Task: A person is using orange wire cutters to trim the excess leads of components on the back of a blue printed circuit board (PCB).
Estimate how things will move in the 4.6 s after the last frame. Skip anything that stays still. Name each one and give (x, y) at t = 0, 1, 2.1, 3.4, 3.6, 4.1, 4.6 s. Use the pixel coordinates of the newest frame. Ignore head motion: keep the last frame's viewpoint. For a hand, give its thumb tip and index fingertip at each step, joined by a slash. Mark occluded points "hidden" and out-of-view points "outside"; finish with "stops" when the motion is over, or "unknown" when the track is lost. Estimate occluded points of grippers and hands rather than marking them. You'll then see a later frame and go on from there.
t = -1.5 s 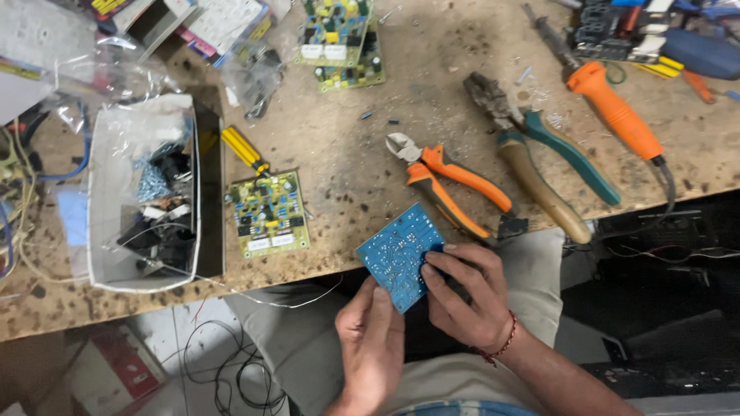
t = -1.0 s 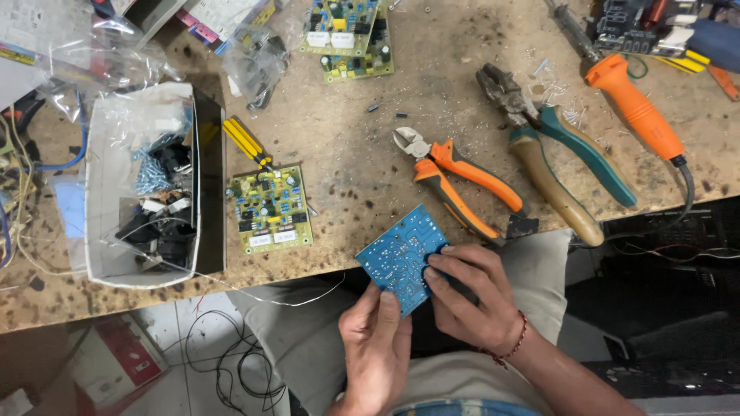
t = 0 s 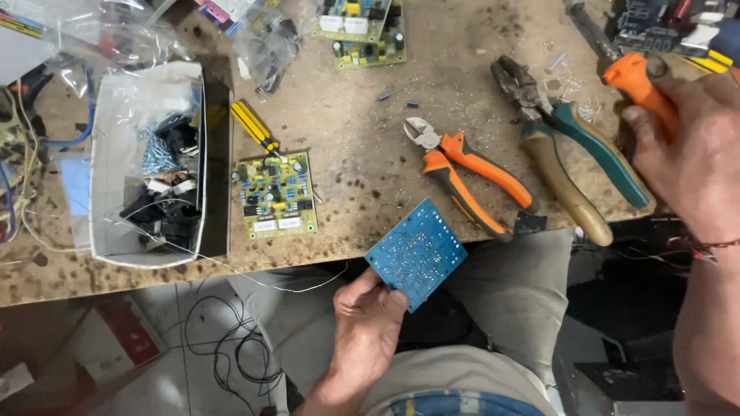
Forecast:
blue-backed printed circuit board: (416, 253) (410, 257) (410, 258) (409, 256) (409, 256) (459, 279) (459, 260)
orange-handled soldering iron: (627, 73) (529, 301) (531, 302) (532, 305) (543, 304) (583, 266) (601, 277)
left hand: (407, 293)/(401, 258) (402, 300)/(399, 258) (401, 301)/(402, 259) (402, 297)/(398, 257) (396, 296)/(396, 255) (454, 335)/(439, 304) (465, 331)/(472, 324)
right hand: (635, 111)/(664, 75) (550, 318)/(550, 290) (554, 315)/(557, 287) (558, 315)/(563, 293) (571, 324)/(575, 294) (562, 297)/(554, 278) (505, 297)/(504, 278)

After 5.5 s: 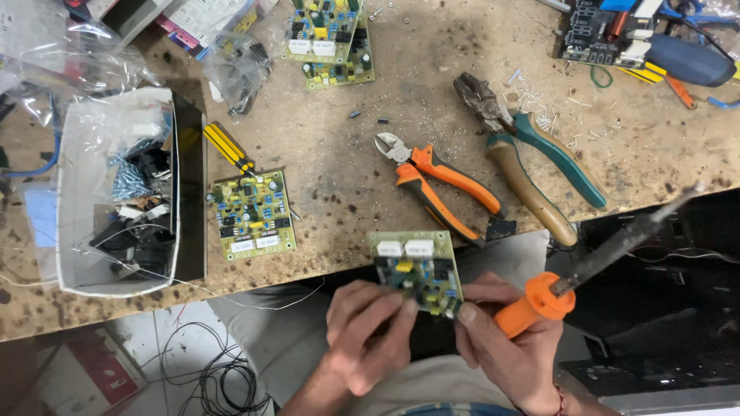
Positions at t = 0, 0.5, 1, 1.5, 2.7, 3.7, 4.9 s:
blue-backed printed circuit board: (416, 272) (401, 250) (345, 248) (351, 246) (359, 243) (427, 273) (380, 283)
orange-handled soldering iron: (548, 297) (502, 256) (464, 272) (474, 298) (479, 295) (492, 232) (424, 207)
left hand: (406, 308)/(413, 308) (410, 297)/(393, 273) (334, 290)/(334, 259) (341, 290)/(335, 256) (351, 281)/(350, 257) (420, 318)/(407, 314) (354, 267)/(341, 238)
right hand: (467, 310)/(461, 295) (422, 284)/(424, 281) (489, 301)/(481, 254) (502, 306)/(493, 285) (508, 303)/(498, 282) (469, 267)/(471, 241) (410, 263)/(409, 270)

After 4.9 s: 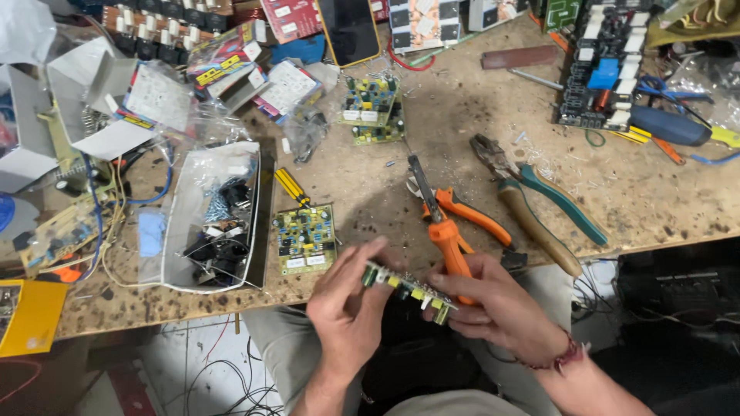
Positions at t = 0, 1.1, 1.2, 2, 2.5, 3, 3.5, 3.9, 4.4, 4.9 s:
blue-backed printed circuit board: (407, 290) (404, 273) (403, 273) (387, 269) (357, 267) (378, 262) (399, 263) stops
orange-handled soldering iron: (444, 233) (448, 218) (445, 218) (417, 204) (455, 244) (476, 300) (488, 302) (493, 304) stops
left hand: (387, 274)/(379, 246) (406, 306)/(397, 285) (431, 321)/(402, 288) (400, 286)/(368, 271) (320, 273)/(327, 237) (350, 254)/(353, 226) (380, 257)/(383, 233) stops
right hand: (432, 279)/(431, 286) (407, 258)/(419, 252) (405, 256)/(417, 251) (387, 243)/(399, 241) (438, 276)/(443, 268) (482, 326)/(483, 296) (500, 317)/(507, 291) (508, 316)/(513, 313) (506, 316)/(506, 316) (503, 316)/(509, 294)

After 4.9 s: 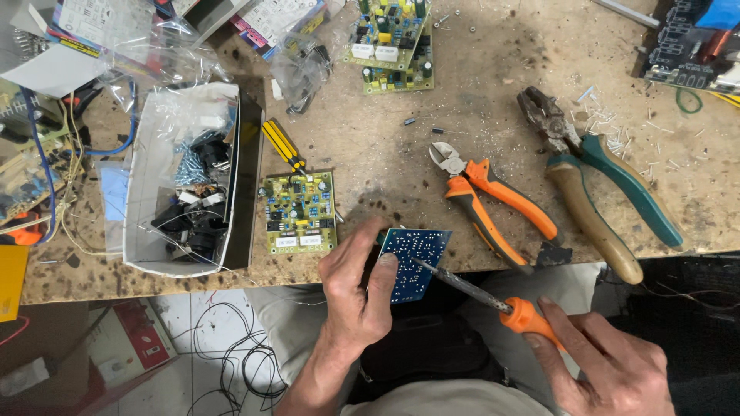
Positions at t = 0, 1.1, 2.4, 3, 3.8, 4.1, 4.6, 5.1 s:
blue-backed printed circuit board: (412, 265) (475, 289) (429, 298) (389, 254) stops
orange-handled soldering iron: (519, 315) (548, 256) (463, 216) (500, 300) (506, 297) stops
left hand: (387, 256)/(390, 224) (478, 322)/(479, 293) (404, 275)/(446, 263) (386, 245)/(391, 251) (378, 246)/(388, 253) (374, 249)/(378, 264) stops
right hand: (533, 328)/(545, 304) (497, 299)/(499, 281) (458, 254)/(489, 279) (525, 323)/(528, 284) (534, 311)/(534, 283) (536, 310)/(536, 283) (535, 310)/(535, 281) (541, 310)/(537, 280)

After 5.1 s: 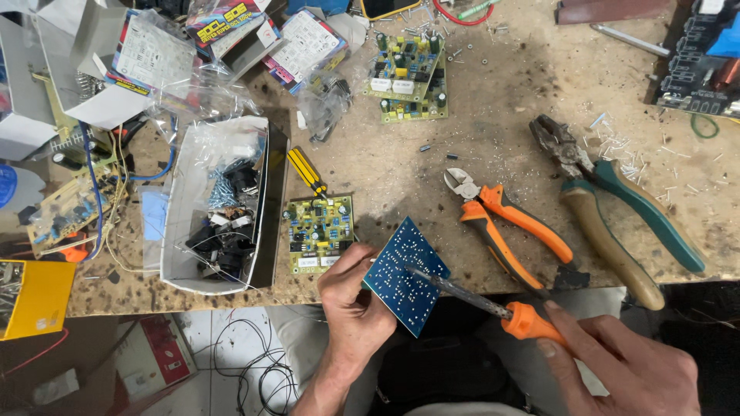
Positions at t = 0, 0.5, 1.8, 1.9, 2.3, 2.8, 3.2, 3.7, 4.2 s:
blue-backed printed circuit board: (406, 276) (408, 277) (483, 270) (482, 269) (450, 256) (409, 272) stops
orange-handled soldering iron: (520, 320) (530, 320) (536, 261) (535, 261) (487, 255) (508, 316) (525, 325) stops
left hand: (388, 270)/(394, 285) (394, 270)/(403, 279) (461, 285)/(478, 273) (466, 282)/(480, 272) (425, 276)/(450, 257) (383, 269)/(397, 262) stops
right hand: (554, 333)/(550, 304) (561, 332)/(558, 307) (504, 295)/(513, 300) (502, 294)/(511, 295) (471, 292)/(521, 322) (538, 344)/(536, 304) (556, 341)/(559, 306) (550, 336)/(555, 302) (550, 335)/(553, 303)

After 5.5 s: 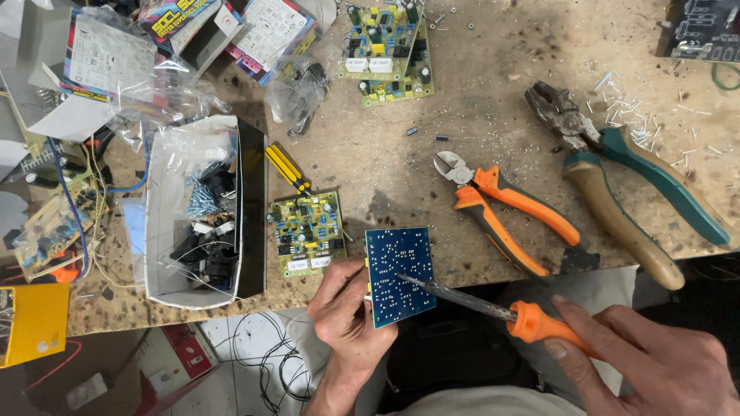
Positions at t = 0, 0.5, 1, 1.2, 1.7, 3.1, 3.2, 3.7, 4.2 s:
blue-backed printed circuit board: (400, 276) (400, 276) (405, 269) (404, 268) (394, 273) (424, 319) (424, 300) (434, 267) (438, 263)
orange-handled soldering iron: (526, 321) (527, 322) (530, 317) (527, 316) (541, 306) (604, 338) (597, 344) (560, 317) (551, 307)
left hand: (377, 272)/(385, 265) (376, 275)/(384, 265) (387, 268)/(389, 260) (387, 266)/(389, 260) (374, 273)/(379, 269) (415, 299)/(417, 314) (422, 285)/(417, 294) (432, 245)/(435, 260) (440, 245)/(435, 258)
right hand: (560, 335)/(559, 299) (562, 335)/(559, 300) (561, 331)/(564, 297) (555, 327)/(561, 295) (559, 339)/(550, 308) (620, 362)/(627, 315) (607, 366)/(617, 325) (584, 338)/(582, 297) (575, 323)/(577, 283)

